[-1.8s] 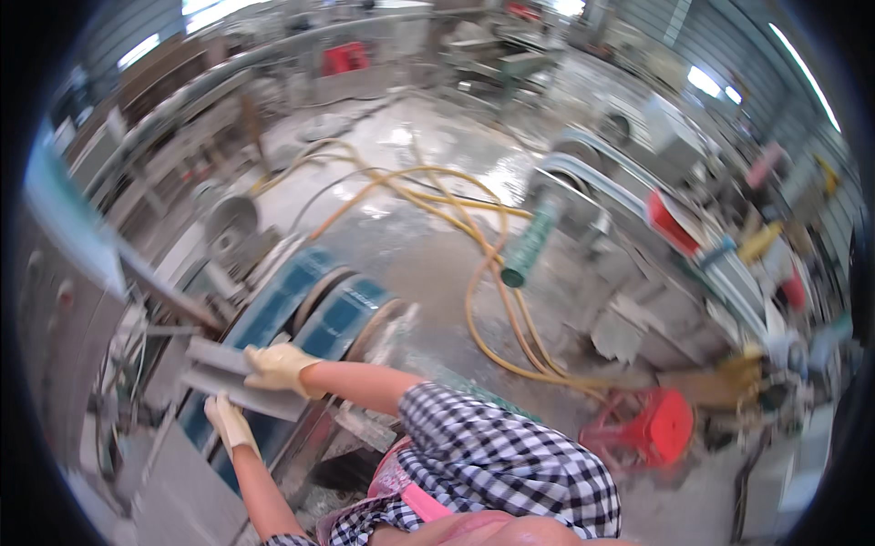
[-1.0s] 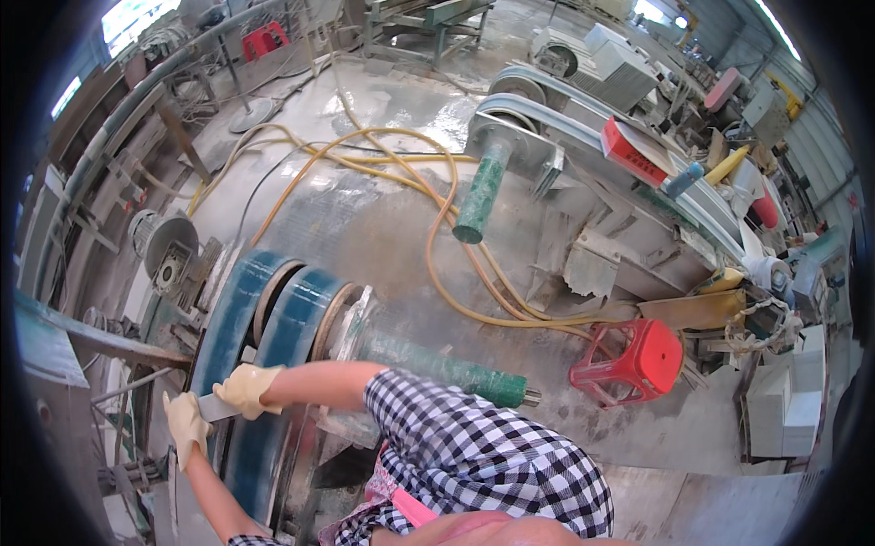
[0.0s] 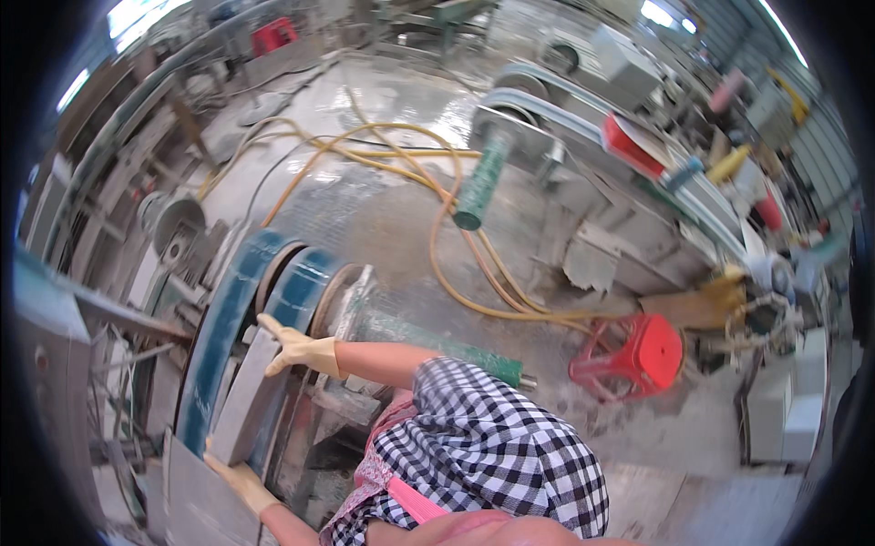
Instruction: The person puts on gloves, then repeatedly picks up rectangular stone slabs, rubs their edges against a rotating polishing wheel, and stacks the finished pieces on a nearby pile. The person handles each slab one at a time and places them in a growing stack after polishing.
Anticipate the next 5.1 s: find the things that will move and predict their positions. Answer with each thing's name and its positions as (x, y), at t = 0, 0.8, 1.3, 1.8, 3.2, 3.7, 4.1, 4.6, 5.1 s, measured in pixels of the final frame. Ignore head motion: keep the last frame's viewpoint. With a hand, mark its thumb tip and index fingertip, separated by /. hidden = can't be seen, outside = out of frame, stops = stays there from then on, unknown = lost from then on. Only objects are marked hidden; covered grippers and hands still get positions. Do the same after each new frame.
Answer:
bundle of grey rectangular stone slabs: (246, 393) (249, 391) (252, 395) (250, 385) outside outside outside outside outside
left hand: (220, 450)/(209, 439) (221, 449)/(211, 433) (255, 446)/(241, 441) (258, 436)/(241, 437) outside outside outside outside outside
right hand: (271, 375)/(261, 315) (277, 371)/(251, 322) (283, 366)/(271, 343) (277, 367)/(273, 353) outside outside outside outside outside

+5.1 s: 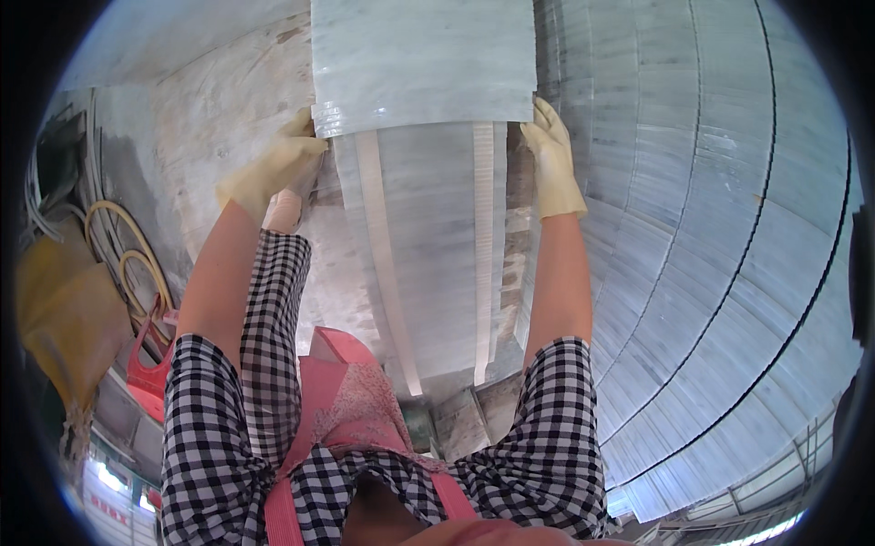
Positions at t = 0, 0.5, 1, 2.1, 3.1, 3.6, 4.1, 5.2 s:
bundle of grey rectangular stone slabs: (424, 109) (430, 108) (425, 127) (425, 134) (422, 136) (426, 130) (402, 115) (402, 115)
left hand: (323, 139)/(324, 121) (326, 128)/(317, 95) (337, 111)/(328, 89) (343, 122)/(316, 107) (346, 134)/(315, 115) (310, 156)/(345, 119) (203, 361)/(202, 353) (246, 383)/(250, 382)
right hand: (527, 111)/(532, 98) (534, 82)/(521, 87) (521, 110)/(527, 97) (535, 94)/(530, 95) (550, 93)/(530, 107) (548, 98)/(531, 104) (456, 383)/(454, 376) (457, 413)/(446, 413)

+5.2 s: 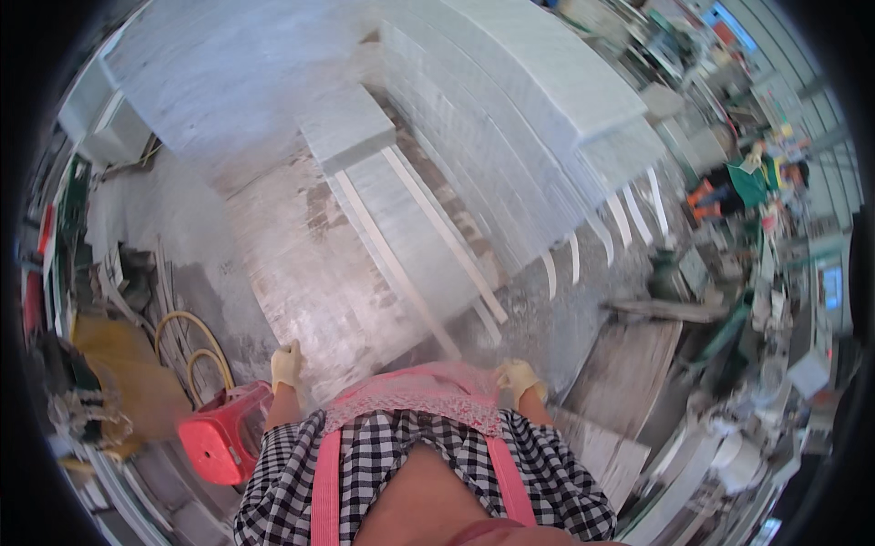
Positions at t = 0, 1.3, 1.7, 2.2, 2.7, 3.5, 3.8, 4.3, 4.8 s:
left hand: (295, 340)/(300, 356) (470, 398)/(450, 402) (515, 429)/(507, 423) (550, 450)/(544, 445) (542, 437)/(536, 430) (585, 461)/(578, 453) (634, 523)/(630, 521) outside outside
right hand: (504, 359)/(496, 368) (458, 532)/(448, 532) outside/(428, 541) outside outside outside outside stops

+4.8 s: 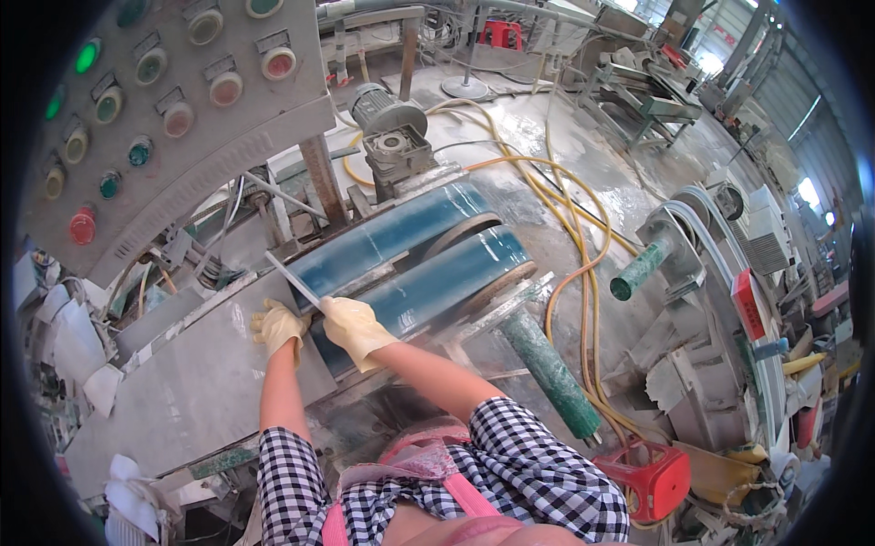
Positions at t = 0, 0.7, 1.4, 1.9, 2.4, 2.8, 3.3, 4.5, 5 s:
bundle of grey rectangular stone slabs: (297, 284) (295, 313) (271, 294) (273, 302) (274, 291) (271, 287) (264, 296) (283, 284) (284, 281)
left hand: (309, 319)/(262, 304) (272, 307)/(282, 310) (263, 333)/(243, 323) (256, 310)/(260, 303) (249, 353)/(216, 336) (208, 351)/(201, 338) (237, 317)/(239, 314) (219, 363)/(198, 347) (220, 337)/(224, 329)
right hand: (332, 316)/(329, 310) (293, 316)/(307, 311) (307, 322)/(303, 312) (286, 331)/(300, 311) (302, 323)/(309, 309) (306, 346)/(297, 314) (277, 335)/(295, 312) (315, 315)/(323, 299) (301, 311)/(323, 295)

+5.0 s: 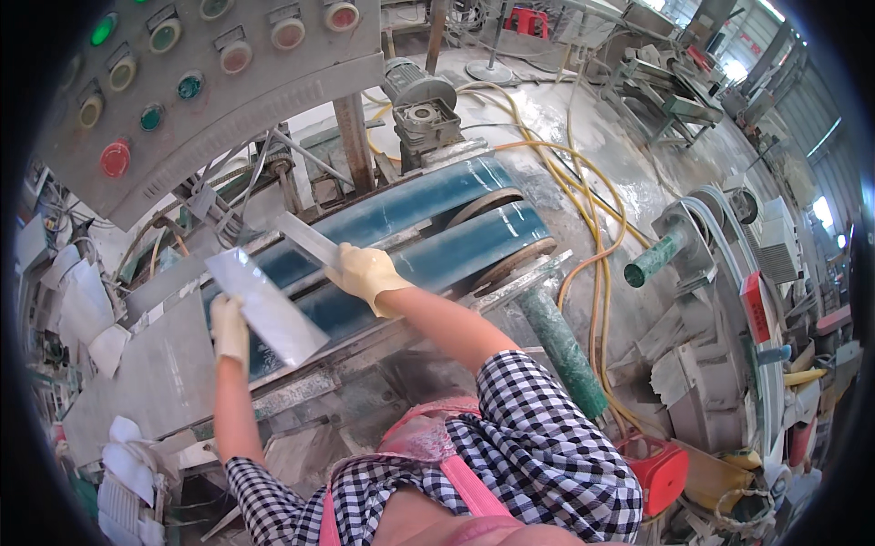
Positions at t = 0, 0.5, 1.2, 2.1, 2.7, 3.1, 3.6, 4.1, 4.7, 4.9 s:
bundle of grey rectangular stone slabs: (310, 242) (318, 243) (338, 304) (372, 269) (374, 266) (376, 380) (392, 479) (400, 524) outside outside
left hand: (239, 297)/(243, 290) (296, 257)/(301, 253) (294, 343)/(268, 313) (311, 333)/(286, 298) (319, 329)/(298, 306) (379, 480)/(351, 465) (457, 540)/(452, 541) outside outside outside
right hand: (326, 272)/(348, 259) (345, 280)/(357, 252) (377, 301)/(344, 269) (410, 282)/(411, 239) (409, 276)/(408, 243) (381, 372)/(376, 364) (366, 512)/(359, 505) outside outside outside

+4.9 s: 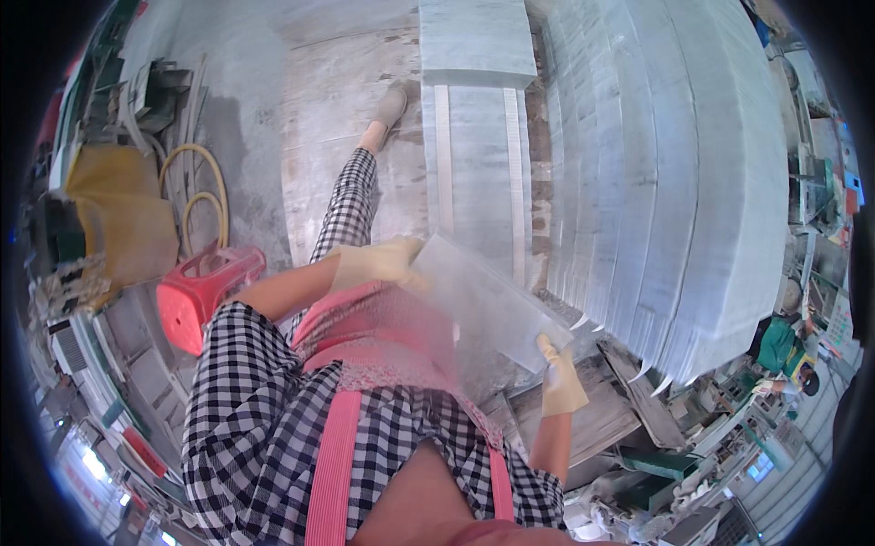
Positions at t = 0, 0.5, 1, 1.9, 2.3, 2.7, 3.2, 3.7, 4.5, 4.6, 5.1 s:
bundle of grey rectangular stone slabs: (489, 303) (480, 134) (479, 98) (475, 89) (474, 97) (479, 95) (473, 97) (451, 83) stops
left hand: (430, 288)/(432, 258) (415, 156)/(413, 136) (424, 117)/(416, 101) (415, 82)/(412, 97) (408, 87)/(419, 98) (420, 87)/(428, 97) (412, 91)/(410, 105) (251, 291)/(248, 283) (287, 214)/(282, 216) (311, 193)/(307, 191) (344, 263)/(341, 253)
right hand: (542, 332)/(552, 318) (524, 170)/(536, 159) (528, 124)/(542, 108) (540, 91)/(535, 101) (549, 96)/(539, 109) (550, 95)/(537, 104) (536, 98)/(537, 104) (467, 344)/(468, 342) (484, 292)/(484, 288) (469, 317)/(472, 313) (483, 351)/(480, 344)

